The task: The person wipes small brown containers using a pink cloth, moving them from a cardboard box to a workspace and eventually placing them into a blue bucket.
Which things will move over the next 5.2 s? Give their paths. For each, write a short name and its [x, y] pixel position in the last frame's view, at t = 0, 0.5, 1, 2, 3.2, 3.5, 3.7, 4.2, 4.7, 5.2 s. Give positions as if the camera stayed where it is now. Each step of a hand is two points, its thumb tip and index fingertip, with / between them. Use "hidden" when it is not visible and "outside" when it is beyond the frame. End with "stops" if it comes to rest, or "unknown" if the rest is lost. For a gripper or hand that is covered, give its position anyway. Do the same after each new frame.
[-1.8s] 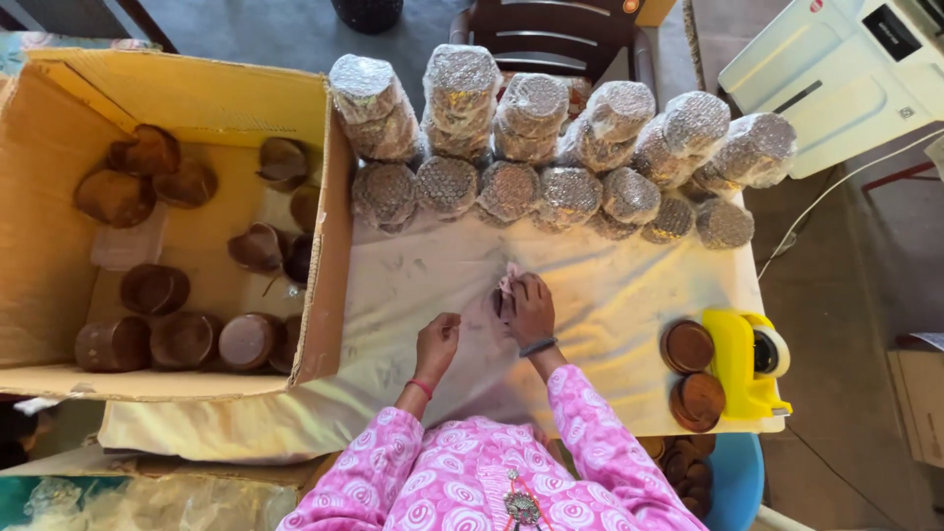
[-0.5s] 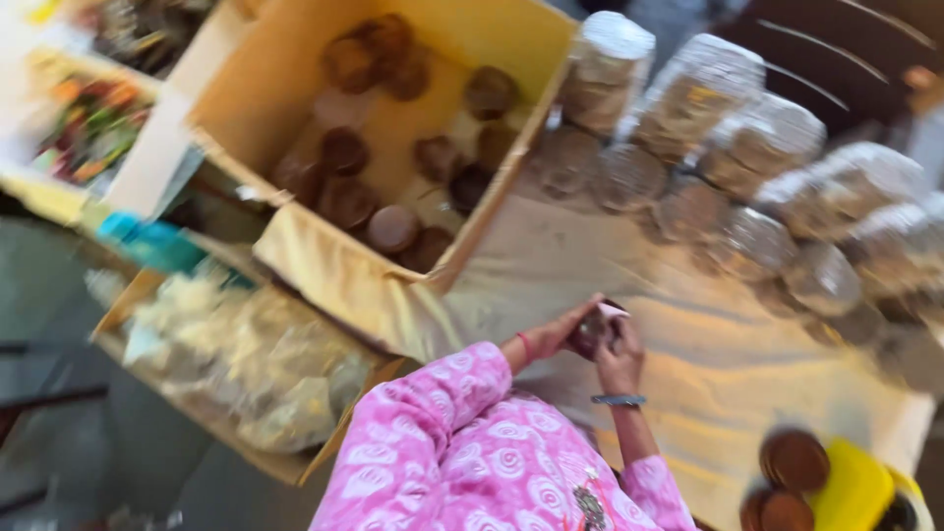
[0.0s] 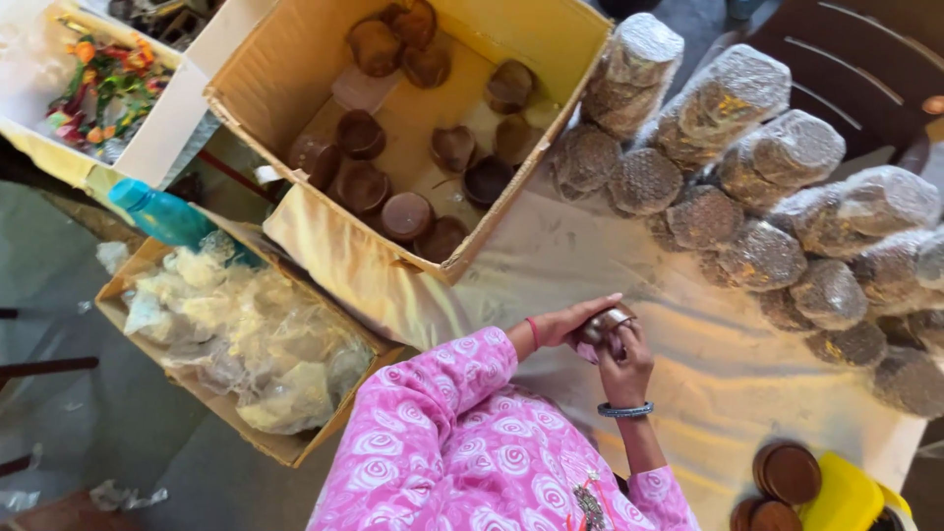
pink cloth: [602, 339] [619, 345] [609, 360] [644, 345] [653, 350] [621, 340] [611, 348] [589, 367] [615, 419] [699, 378]
notched wooden coaster holder: [605, 324] [613, 347] [618, 335] [605, 332] [614, 334] [616, 337] [613, 334] [612, 326] [653, 327] [648, 339]
left hand: [618, 299]/[626, 334] [624, 315]/[641, 335] [612, 309]/[637, 330] [607, 296]/[626, 319] [618, 310]/[628, 320] [623, 320]/[630, 323] [624, 327]/[627, 311] [609, 308]/[617, 315] [628, 311]/[629, 306] [592, 368]/[595, 374]
right hand: [609, 339]/[618, 326] [627, 348]/[632, 339] [630, 340]/[635, 329] [653, 353]/[662, 343] [653, 346]/[681, 340] [617, 345]/[630, 330] [615, 351]/[625, 333] [609, 365]/[604, 352] [640, 419]/[641, 408] [710, 388]/[728, 371]

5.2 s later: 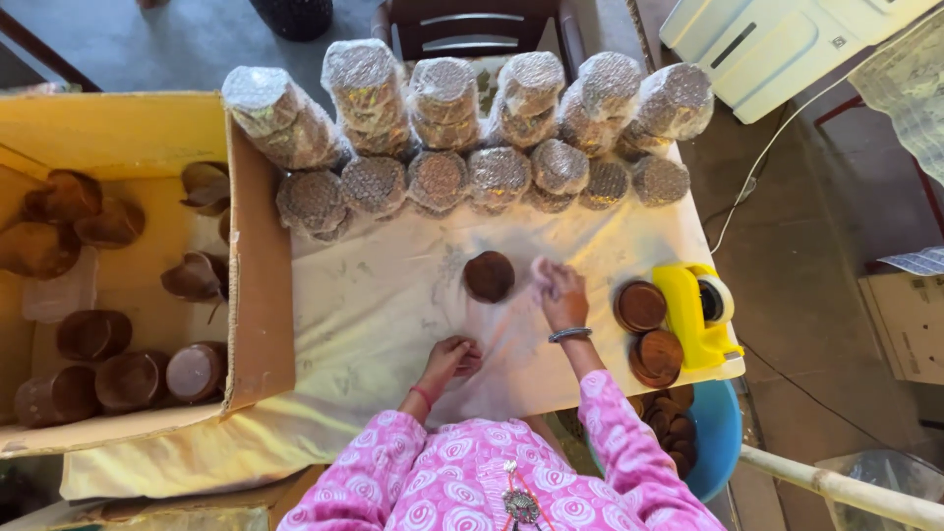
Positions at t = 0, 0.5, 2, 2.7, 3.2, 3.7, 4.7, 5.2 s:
pink cloth: [546, 277] [552, 326] [605, 297] stops
right hand: [545, 284]/[546, 263] [560, 344]/[557, 330] [599, 486]/[599, 488] [593, 427]/[603, 424] [622, 422]/[638, 401] [631, 372]/[642, 360] [645, 379]/[650, 371] [648, 386]/[658, 387]

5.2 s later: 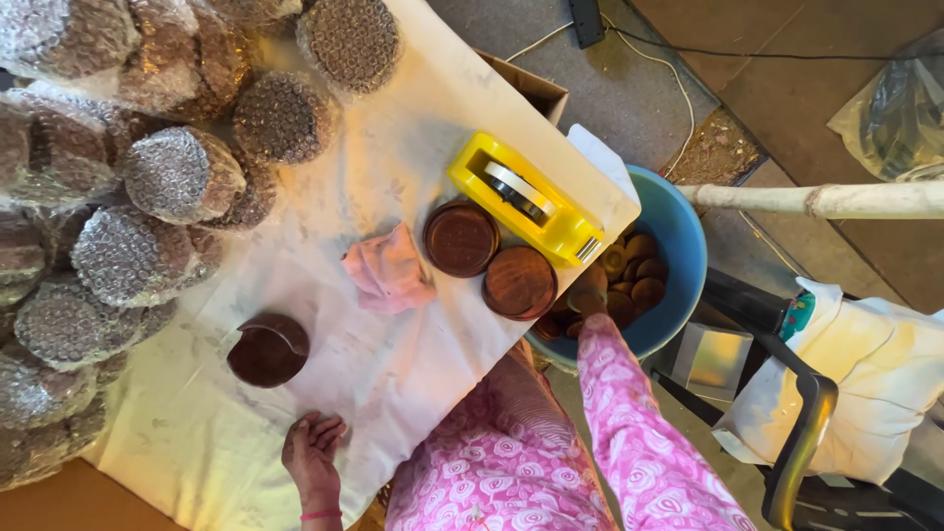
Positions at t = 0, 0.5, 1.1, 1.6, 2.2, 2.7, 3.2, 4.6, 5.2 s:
pink cloth: [388, 270] [388, 270] [388, 270] [388, 270] [388, 270] [388, 270] [361, 318] [216, 517] [230, 489]
round wooden coaster: hidden hidden hidden hidden [464, 331] [302, 460] [278, 474] hidden [264, 489]
small pile of wooden coasters: hidden hidden [576, 310] [440, 396] [416, 439] stops
left hand: [301, 421]/[314, 413] [298, 423]/[311, 414] [315, 410]/[327, 400] [330, 414]/[343, 403] [337, 409]/[350, 397] [248, 461]/[277, 417] [222, 479]/[246, 437] [200, 509]/[205, 465] [198, 502]/[213, 447]
right hand: [565, 266]/[581, 253] [541, 283]/[549, 270] [569, 303]/[603, 286] [452, 352]/[465, 324] [450, 335]/[459, 314] [334, 396]/[320, 368] [353, 327]/[330, 316] outside [230, 513]/[199, 504]

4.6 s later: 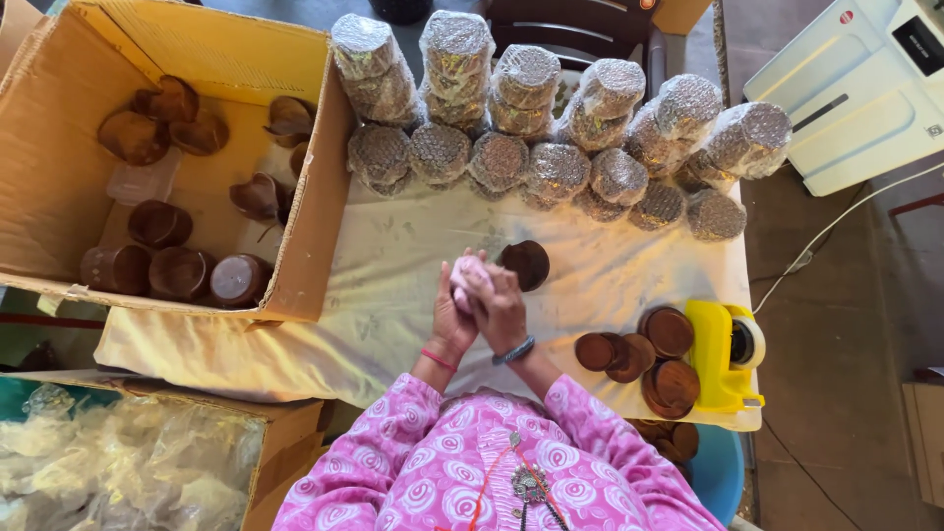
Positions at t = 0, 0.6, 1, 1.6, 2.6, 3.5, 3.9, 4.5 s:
pink cloth: [469, 279] [483, 277] [455, 291] [457, 282] [504, 254] [491, 256] [465, 271] [474, 272]
round wooden coaster: hidden [468, 300] hidden hidden [489, 257] hidden hidden hidden
left hand: [440, 268]/[469, 253] [441, 264]/[478, 251] [436, 263]/[473, 247] [425, 262]/[464, 241] [476, 235]/[475, 215] [470, 238]/[495, 227] [452, 248]/[477, 238] [453, 246]/[482, 236]
right hand: [471, 294]/[468, 268] [483, 285]/[482, 263] [457, 302]/[452, 282] [461, 293]/[454, 268] [505, 252]/[512, 235] [488, 264]/[488, 238] [469, 269]/[467, 252] [473, 281]/[465, 257]

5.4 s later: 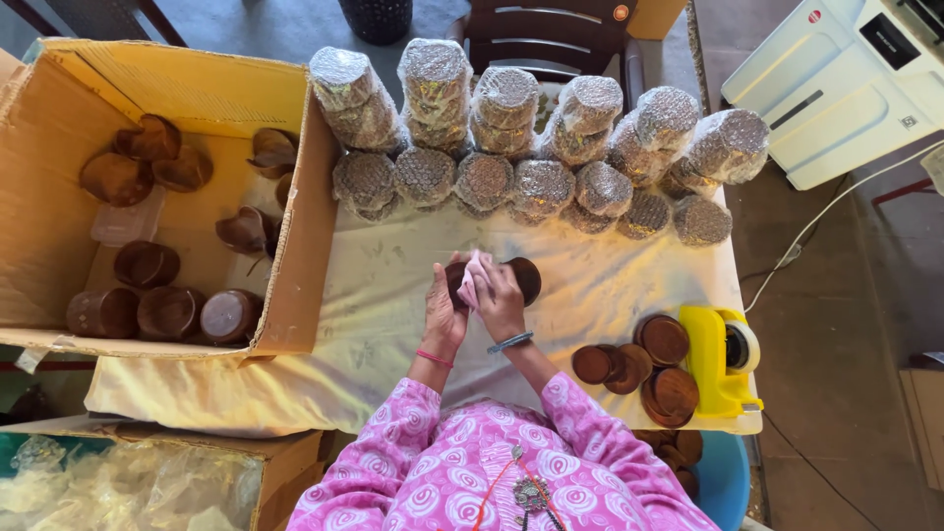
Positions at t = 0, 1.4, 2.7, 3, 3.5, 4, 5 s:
pink cloth: [475, 277] [484, 356] [484, 356] [484, 356] [484, 356] [486, 336] [493, 284]
round wooden coaster: [460, 277] [516, 280] [599, 277] stops
round wooden coaster: [592, 364] [592, 364] [592, 364] [603, 362] [504, 318] [437, 309] hidden
left hand: [438, 265]/[459, 254] [468, 287]/[476, 280] [458, 308]/[469, 305] [462, 305]/[472, 304] [471, 283]/[502, 287] [401, 280]/[433, 268] [468, 261]/[497, 250]
right hand: [476, 276]/[478, 258] [531, 275]/[536, 271] [605, 318]/[617, 307] [579, 380]/[595, 340] [502, 329]/[519, 291] [476, 361]/[463, 338] [492, 302]/[488, 280]

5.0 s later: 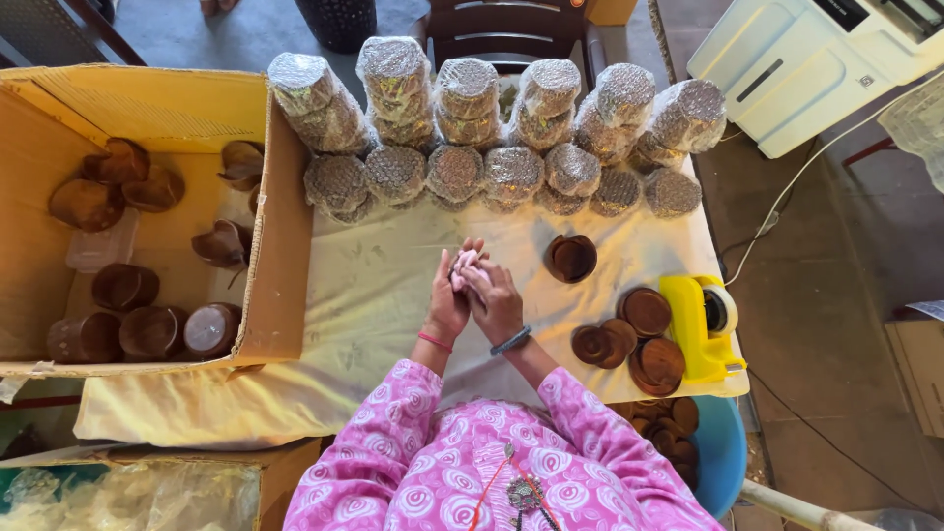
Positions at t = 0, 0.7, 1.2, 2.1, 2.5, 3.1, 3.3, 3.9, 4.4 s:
pink cloth: [468, 270] [482, 258] [489, 256] [460, 284] [463, 291] [459, 284] [480, 254] [510, 279] [523, 325]
round wooden coaster: hidden [463, 274] [467, 274] [456, 277] [451, 278] [464, 286] [468, 289] [486, 275] [516, 267]
left hand: [444, 251]/[472, 239] [441, 254]/[463, 240] [438, 250]/[480, 243] [443, 259]/[474, 251] [431, 252]/[458, 234] [437, 253]/[466, 238] [466, 259]/[481, 240] [476, 270]/[477, 265] [502, 266]/[501, 265]
right hand: [469, 288]/[462, 267] [474, 269]/[481, 247] [482, 267]/[487, 248] [461, 293]/[460, 274] [458, 302]/[457, 283] [452, 302]/[450, 280] [478, 268]/[479, 248] [507, 266]/[504, 264] [523, 311]/[520, 313]

